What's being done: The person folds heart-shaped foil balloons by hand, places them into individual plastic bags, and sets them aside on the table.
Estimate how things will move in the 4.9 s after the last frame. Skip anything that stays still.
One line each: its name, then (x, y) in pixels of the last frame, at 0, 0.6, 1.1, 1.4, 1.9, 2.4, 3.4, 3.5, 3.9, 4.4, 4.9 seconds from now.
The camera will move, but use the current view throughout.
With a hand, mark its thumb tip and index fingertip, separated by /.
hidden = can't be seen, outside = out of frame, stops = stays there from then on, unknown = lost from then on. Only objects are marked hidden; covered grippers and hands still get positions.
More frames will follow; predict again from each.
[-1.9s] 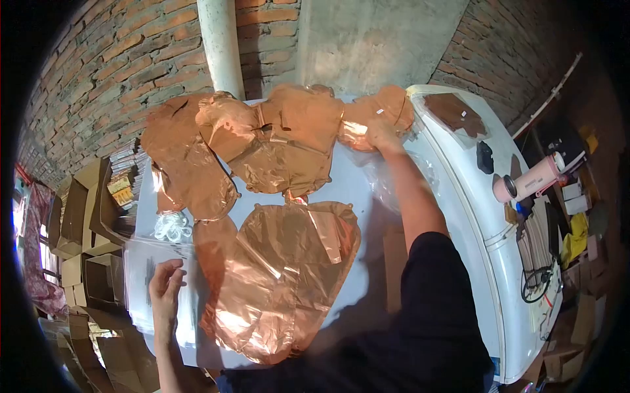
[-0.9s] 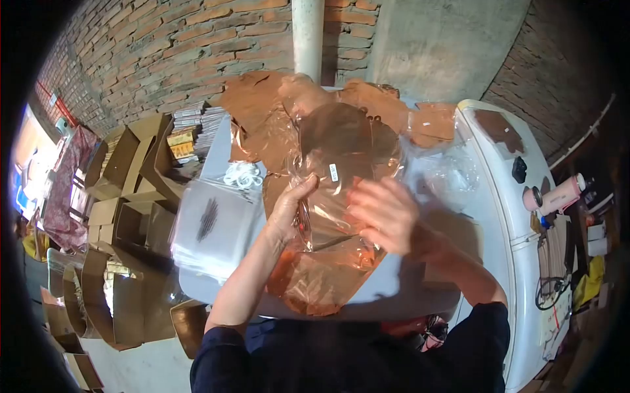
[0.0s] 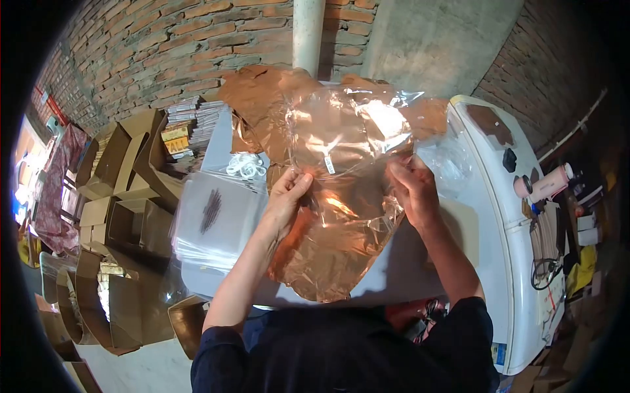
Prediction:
copper foil balloon with clear film: (351, 152) (353, 186) (361, 202) (356, 216) (343, 206) (354, 173) (408, 130) (424, 115) (486, 123) stops
left hand: (309, 175)/(312, 174) (343, 234)/(353, 217) (298, 206)/(280, 173) (303, 207)/(297, 187) (284, 193)/(283, 178) (308, 218)/(295, 187) (273, 189)/(266, 175) (265, 191)/(258, 177) (245, 200)/(239, 190) (247, 200)/(246, 194) (252, 204)/(252, 199)
right hand: (396, 166)/(392, 160) (375, 191)/(358, 182) (393, 200)/(381, 185) (392, 196)/(380, 182) (367, 244)/(357, 219) (381, 207)/(377, 195) (436, 152)/(435, 141) (453, 137)/(454, 130) (500, 126)/(501, 129) (423, 124)/(423, 118) (425, 120)/(425, 119)

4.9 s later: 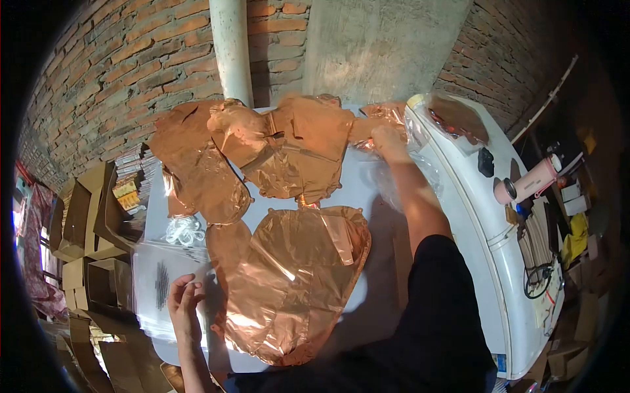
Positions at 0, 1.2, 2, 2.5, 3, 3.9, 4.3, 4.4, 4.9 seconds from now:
copper foil balloon with clear film: (378, 126) (301, 241) (285, 249) (275, 327) (254, 310) (280, 309) (275, 313) (270, 315) (274, 319)
left hand: (190, 285)/(190, 277) (239, 309)/(229, 269) (186, 316)/(169, 287) (185, 305)/(199, 287) (161, 305)/(176, 295) (196, 334)/(194, 299) (194, 326)/(188, 298) (195, 326)/(186, 298) (215, 322)/(218, 305)
right hand: (380, 133)/(380, 132) (357, 192)/(328, 190) (329, 264)/(320, 248) (309, 316)/(312, 293) (352, 308)/(324, 279) (359, 297)/(340, 290) (335, 329)/(321, 285) (328, 334)/(316, 286) (358, 317)/(337, 285)

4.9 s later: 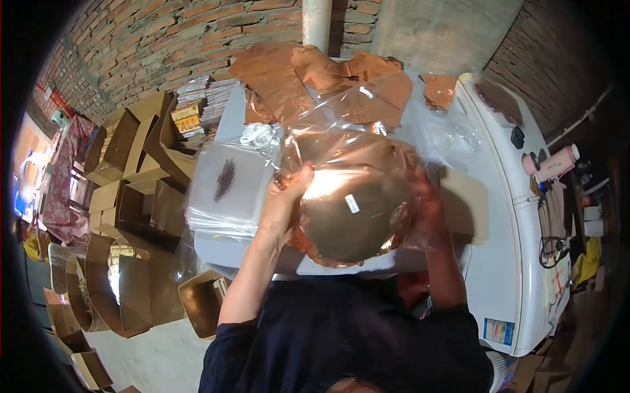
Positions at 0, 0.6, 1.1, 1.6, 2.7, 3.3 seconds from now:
copper foil balloon with clear film: (349, 192) (339, 192) (385, 135) (499, 87) (501, 95) hidden
folded copper foil balloon in plastic: (439, 91) (439, 91) (439, 91) (439, 91) (445, 66) (501, 92)
left hand: (309, 172)/(311, 164) (293, 164)/(300, 155) (299, 149)/(311, 146) (269, 161)/(271, 159) (274, 164)/(277, 165) (254, 173)/(258, 175)
right hand: (421, 190)/(406, 168) (389, 195)/(382, 173) (425, 145)/(418, 134) (531, 91)/(536, 99) (462, 64)/(464, 67) (479, 100)/(476, 97)

